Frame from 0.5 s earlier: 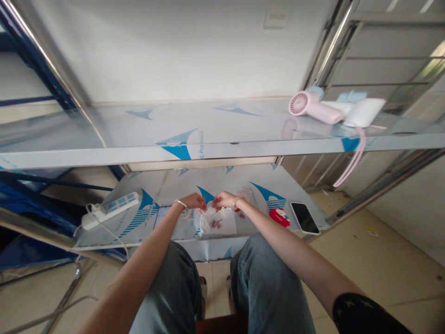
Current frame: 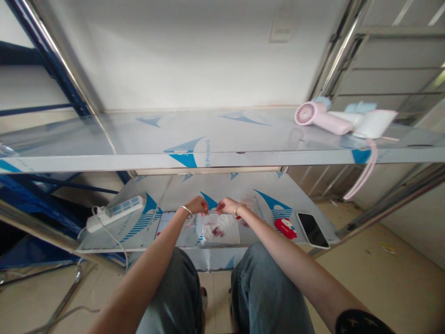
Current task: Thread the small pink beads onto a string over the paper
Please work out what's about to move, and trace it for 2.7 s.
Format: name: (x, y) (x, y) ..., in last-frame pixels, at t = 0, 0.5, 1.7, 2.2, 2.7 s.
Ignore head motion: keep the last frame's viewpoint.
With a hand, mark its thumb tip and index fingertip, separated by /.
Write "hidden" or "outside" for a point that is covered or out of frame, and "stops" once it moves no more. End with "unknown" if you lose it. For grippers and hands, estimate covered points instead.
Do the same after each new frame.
thin clear string with small pink beads: (213, 210) (217, 210) (219, 210) (219, 214) (220, 214)
left hand: (208, 213)/(207, 213) (213, 215)/(211, 215) (218, 215)/(217, 217) (218, 220)/(214, 221) (217, 220)/(217, 223)

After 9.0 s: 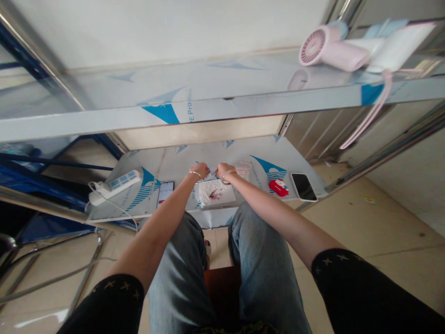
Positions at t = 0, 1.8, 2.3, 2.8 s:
thin clear string with small pink beads: (213, 173) (210, 175) (207, 182) (208, 182)
left hand: (208, 172)/(207, 176) (207, 185)/(208, 175) (205, 192)/(207, 183) (205, 191)/(208, 183)

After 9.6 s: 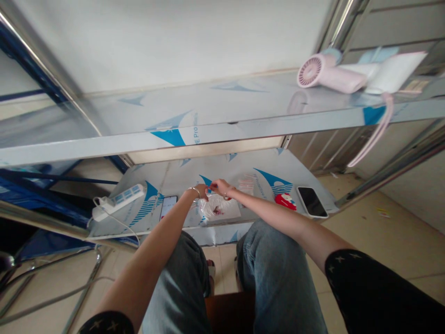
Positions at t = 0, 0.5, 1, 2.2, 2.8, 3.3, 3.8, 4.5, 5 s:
thin clear string with small pink beads: (209, 192) (206, 196) (209, 196) (210, 186) (213, 185) (214, 180) (215, 183) stops
left hand: (206, 201)/(208, 194) (205, 201)/(207, 194) (206, 201)/(207, 195) (213, 192)/(209, 185) (215, 188)/(212, 183) (216, 185)/(213, 182) (209, 185)/(212, 186) stops

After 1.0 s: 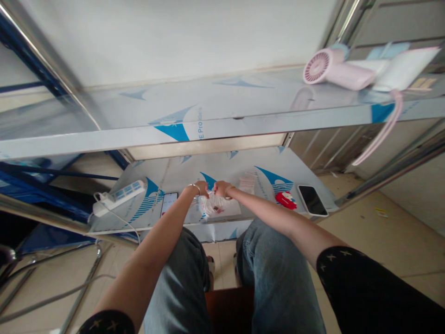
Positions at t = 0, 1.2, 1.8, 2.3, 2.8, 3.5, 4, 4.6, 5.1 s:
thin clear string with small pink beads: (209, 193) (210, 183) (214, 182) stops
left hand: (206, 199)/(208, 192) (214, 190)/(210, 182) (216, 185)/(213, 181) (217, 183)/(214, 179) (210, 182)/(213, 183) (208, 183)/(211, 183) (210, 182)/(210, 182) stops

